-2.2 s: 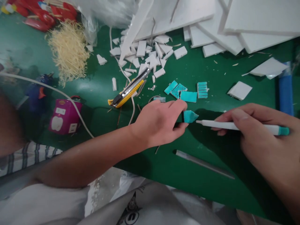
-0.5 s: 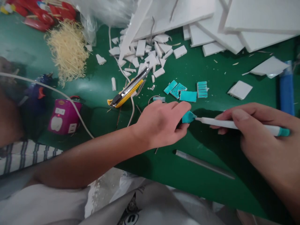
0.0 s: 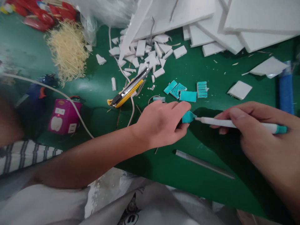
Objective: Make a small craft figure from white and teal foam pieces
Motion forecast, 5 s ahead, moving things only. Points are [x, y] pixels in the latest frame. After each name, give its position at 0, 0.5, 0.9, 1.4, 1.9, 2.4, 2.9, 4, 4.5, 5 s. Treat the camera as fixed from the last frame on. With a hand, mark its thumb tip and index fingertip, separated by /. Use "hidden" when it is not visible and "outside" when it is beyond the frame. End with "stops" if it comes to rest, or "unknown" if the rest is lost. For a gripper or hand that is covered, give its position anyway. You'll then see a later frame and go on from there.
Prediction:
white marker with teal end: [241, 124] [241, 123] [244, 126] [247, 124] [244, 123] [248, 125] [241, 123] [238, 124] [239, 124] [240, 127]
left hand: [181, 121]/[184, 113] [180, 121]/[184, 114] [181, 121]/[185, 113] [180, 120]/[184, 113] [181, 121]/[184, 113] [175, 120]/[188, 104] [182, 119]/[183, 112] stops
right hand: [226, 112]/[216, 121] [230, 111]/[219, 119] [229, 112]/[220, 123] [233, 112]/[223, 122] [231, 111]/[221, 120] [232, 111]/[223, 119] [227, 110]/[219, 116] [225, 112]/[216, 119] [224, 113]/[216, 120] [224, 113]/[216, 123]

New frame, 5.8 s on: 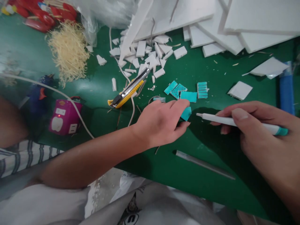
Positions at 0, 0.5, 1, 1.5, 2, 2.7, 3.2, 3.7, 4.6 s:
white marker with teal end: [242, 123] [242, 123] [240, 122] [238, 122] [242, 128] [246, 124] [244, 124] [235, 124] [235, 122]
left hand: [183, 120]/[185, 109] [180, 119]/[178, 104] [180, 120]/[179, 107] [179, 120]/[178, 109] [179, 120]/[178, 109] [175, 117]/[183, 107] [178, 119]/[182, 107] [175, 117]/[178, 112] [176, 117]/[179, 112]
right hand: [227, 111]/[221, 117] [228, 111]/[221, 118] [225, 111]/[217, 116] [224, 112]/[216, 118] [226, 113]/[218, 124] [229, 111]/[222, 119] [227, 109]/[220, 117] [221, 110]/[213, 116] [223, 108]/[214, 118]

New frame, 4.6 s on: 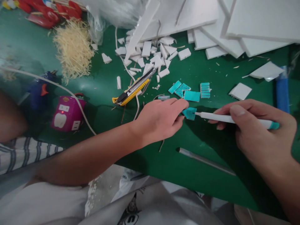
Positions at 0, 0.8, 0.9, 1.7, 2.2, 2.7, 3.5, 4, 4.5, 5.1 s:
white marker with teal end: [237, 119] [248, 119] [246, 120] [236, 121] [238, 125] [235, 120] [235, 125] [232, 121] [235, 121] [232, 121]
left hand: [179, 115]/[182, 111] [183, 118]/[182, 105] [190, 123]/[180, 108] [181, 117]/[184, 108] [181, 118]/[184, 109] stops
right hand: [226, 107]/[217, 116] [238, 107]/[230, 116] [236, 107]/[226, 115] [225, 109]/[216, 116] [226, 113]/[218, 123] [224, 109]/[216, 117] [221, 111]/[214, 121] [222, 108]/[213, 115] [226, 108]/[217, 117] [221, 108]/[213, 118]

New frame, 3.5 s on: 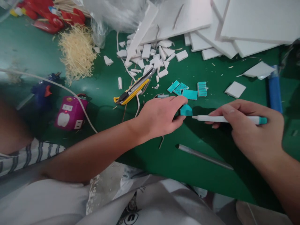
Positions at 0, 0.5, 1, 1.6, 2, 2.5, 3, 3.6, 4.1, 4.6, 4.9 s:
white marker with teal end: [230, 119] [227, 115] [229, 115] [227, 116] [226, 114] [228, 117] [226, 114] [226, 113] [228, 114] [224, 115] [227, 115]
right hand: [217, 107]/[211, 116] [217, 104]/[210, 110] [220, 103]/[213, 112] [216, 104]/[210, 113] [216, 104]/[209, 112] [218, 102]/[211, 115] [214, 102]/[209, 112] [216, 101]/[209, 110] [217, 98]/[211, 111] [212, 104]/[207, 114] [217, 103]/[210, 113]

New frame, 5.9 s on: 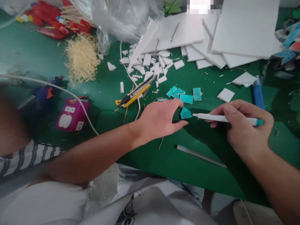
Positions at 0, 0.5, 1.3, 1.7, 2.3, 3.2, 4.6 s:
white marker with teal end: [228, 119] [216, 115] [216, 114] [216, 114] [217, 117] [222, 119] [216, 115]
left hand: [183, 122]/[178, 109] [179, 120]/[177, 111] [178, 118]/[178, 111] stops
right hand: [219, 107]/[212, 116] [209, 106]/[203, 111] [206, 104]/[203, 110] [207, 106]/[203, 112] [207, 106]/[202, 115] [212, 106]/[207, 118] [208, 106]/[203, 114]

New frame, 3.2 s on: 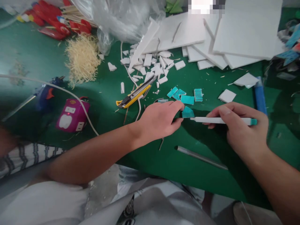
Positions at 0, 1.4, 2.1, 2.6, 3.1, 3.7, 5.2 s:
white marker with teal end: [224, 121] [218, 116] [215, 116] [226, 116] [239, 111] [247, 109] [228, 119]
teal house-shaped foam piece: [187, 112] [187, 112] [188, 112] [192, 107] stops
translucent marker cap: [163, 101] [163, 101] [163, 101] [163, 101] hidden hidden [186, 115]
left hand: [179, 119]/[179, 113] [178, 118]/[179, 112] [179, 118]/[178, 112] [178, 119]/[179, 112] [173, 106]/[175, 101] [189, 117]/[189, 105] [185, 117]/[187, 116]
right hand: [213, 107]/[209, 120] [209, 107]/[204, 115] [207, 109]/[202, 113] [217, 104]/[210, 113] [241, 100]/[227, 106] [256, 95]/[230, 103] [222, 108]/[212, 116]

